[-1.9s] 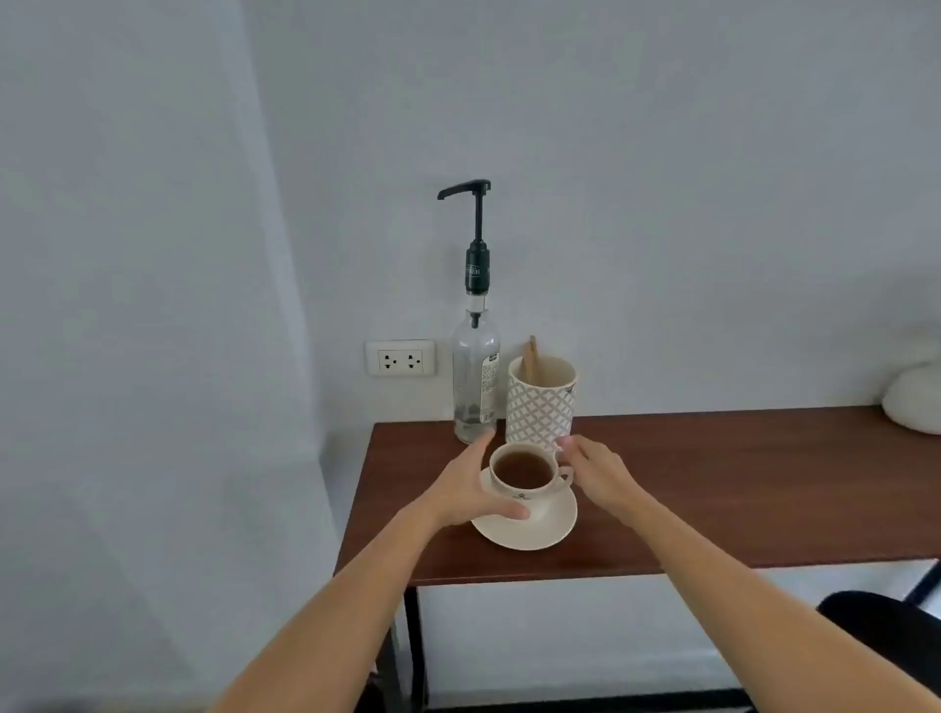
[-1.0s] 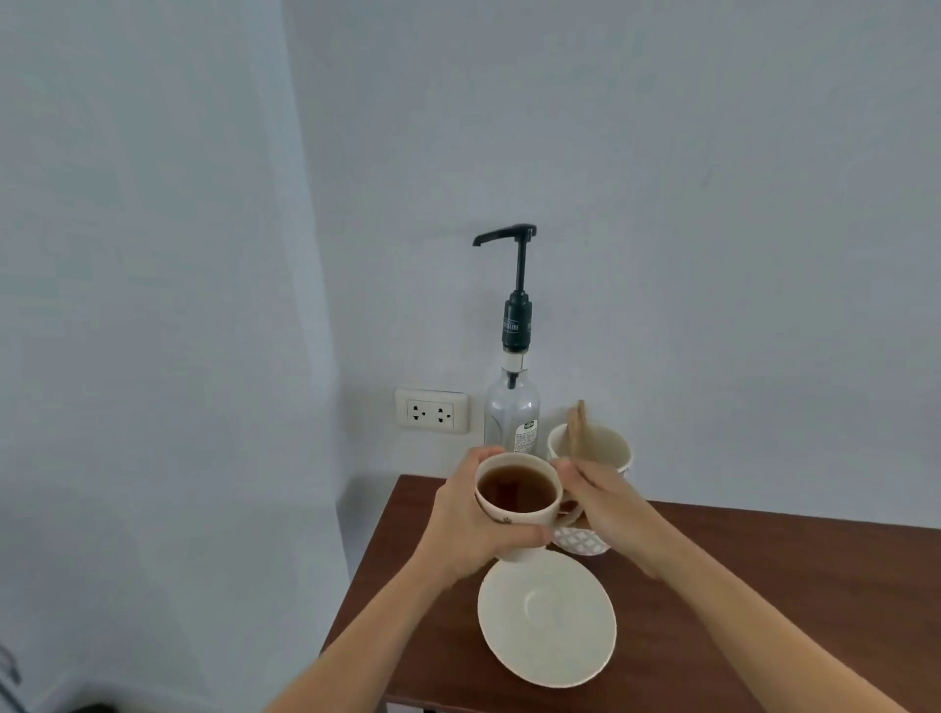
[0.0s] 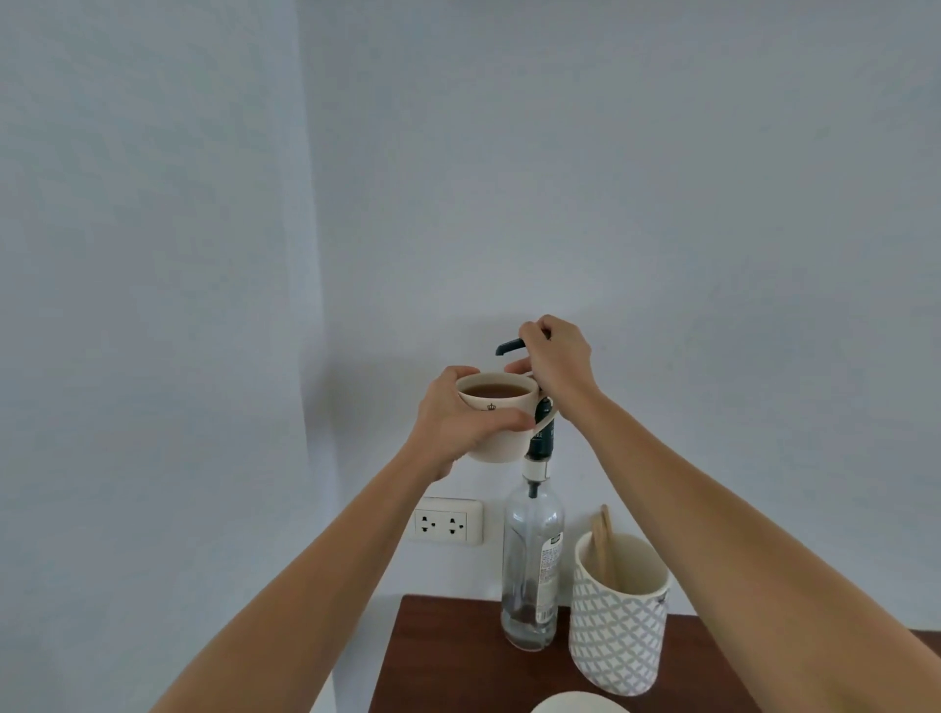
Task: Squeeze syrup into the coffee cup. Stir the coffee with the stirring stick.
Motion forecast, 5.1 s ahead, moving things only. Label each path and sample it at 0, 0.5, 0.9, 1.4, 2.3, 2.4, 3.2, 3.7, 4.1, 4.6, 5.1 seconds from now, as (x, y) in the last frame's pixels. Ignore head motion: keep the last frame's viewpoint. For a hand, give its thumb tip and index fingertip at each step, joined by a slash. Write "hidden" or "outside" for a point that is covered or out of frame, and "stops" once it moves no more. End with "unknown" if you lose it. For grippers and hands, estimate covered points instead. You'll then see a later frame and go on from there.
white coffee cup: (498, 413) (499, 411) (499, 418) (496, 411) (501, 418) (501, 418) (496, 418) (543, 515) (587, 656) outside outside
left hand: (536, 419)/(492, 374) (538, 414)/(494, 372) (537, 419)/(495, 377) (539, 412)/(491, 372) (540, 417)/(496, 376) (541, 418)/(495, 377) (540, 419)/(492, 372) (589, 547)/(534, 466) outside/(573, 602) outside/(585, 675) outside/(586, 683)
right hand: (529, 334)/(528, 347) (536, 334)/(537, 351) (536, 341)/(534, 359) (532, 331)/(531, 349) (539, 336)/(534, 353) (539, 336)/(537, 355) (554, 322)/(560, 341) (608, 472)/(582, 505) (652, 617)/(627, 649) (664, 703)/outside outside

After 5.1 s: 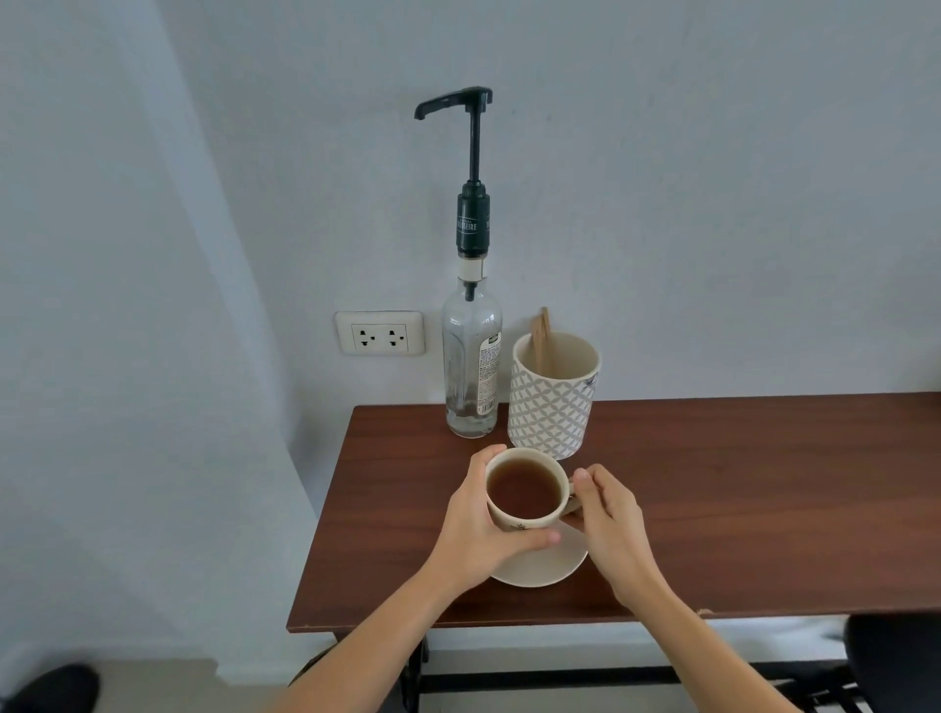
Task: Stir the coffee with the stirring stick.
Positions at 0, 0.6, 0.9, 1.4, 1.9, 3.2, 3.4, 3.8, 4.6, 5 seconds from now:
wooden stirring stick: hidden (543, 335) (545, 331) (554, 333) (562, 439) (549, 463) (568, 443) (570, 456) (543, 447) (558, 444)
left hand: (560, 538)/(517, 450) (558, 524)/(509, 444) stops
right hand: (579, 473)/(568, 502) (538, 340)/(551, 346) (551, 339)/(556, 353) (556, 323)/(568, 319) (602, 379)/(592, 406) (564, 421)/(557, 449) (575, 410)/(569, 434) (580, 409)/(574, 435) (560, 416)/(550, 440) (574, 405)/(566, 429)

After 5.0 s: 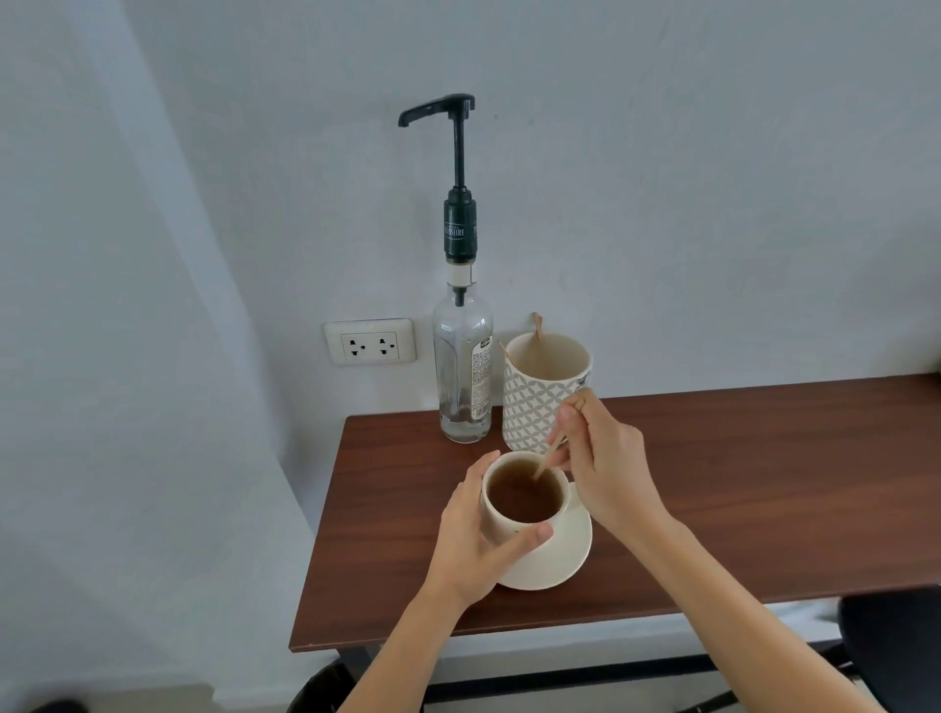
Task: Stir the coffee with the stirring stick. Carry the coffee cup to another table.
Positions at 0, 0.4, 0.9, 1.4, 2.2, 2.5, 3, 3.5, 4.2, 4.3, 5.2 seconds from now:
white coffee cup: (525, 498) (525, 498) (525, 498) (525, 498) (525, 498) (525, 498) (525, 498) (525, 498) (525, 498) (525, 498) (538, 553)
white saucer: (538, 547) (538, 547) (538, 547) (538, 547) (538, 547) (538, 547) (538, 547) (538, 547) (538, 547) (538, 547) (537, 585)
wooden stirring stick: (556, 445) (565, 455) (553, 449) (575, 442) (581, 412) (382, 474) (201, 589) hidden hidden hidden hidden
left hand: (554, 522)/(512, 450) (554, 521)/(510, 450) (556, 521)/(512, 450) (553, 522)/(505, 458) (477, 478)/(433, 425) (198, 483)/(161, 465) (171, 482)/(131, 451) (170, 490)/(138, 458) (473, 528)/(447, 475) (486, 528)/(458, 479) (493, 584)/(477, 527)
right hand: (570, 406)/(562, 430) (580, 402)/(573, 431) (570, 407)/(563, 431) (618, 392)/(600, 412) (669, 360)/(638, 383) (474, 426)/(443, 448) (232, 549)/(227, 564) (218, 533)/(218, 536) (605, 522)/(602, 510) (594, 523)/(598, 516) (578, 608)/(588, 557)

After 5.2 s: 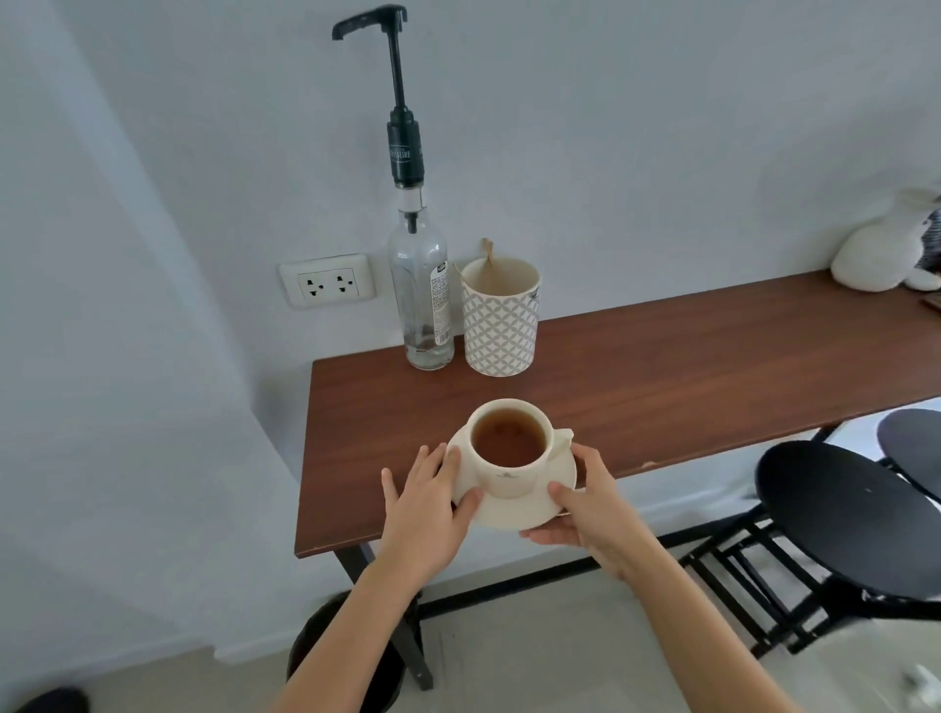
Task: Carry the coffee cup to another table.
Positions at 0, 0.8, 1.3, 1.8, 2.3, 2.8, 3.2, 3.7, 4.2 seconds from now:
white coffee cup: (509, 447) (502, 508) outside hidden hidden hidden hidden hidden hidden
white saucer: (510, 476) (512, 542) outside hidden hidden hidden hidden hidden hidden
left hand: (472, 478)/(453, 436) (471, 571)/(450, 523) outside unknown
right hand: (546, 485)/(552, 445) (560, 538)/(547, 491) outside unknown

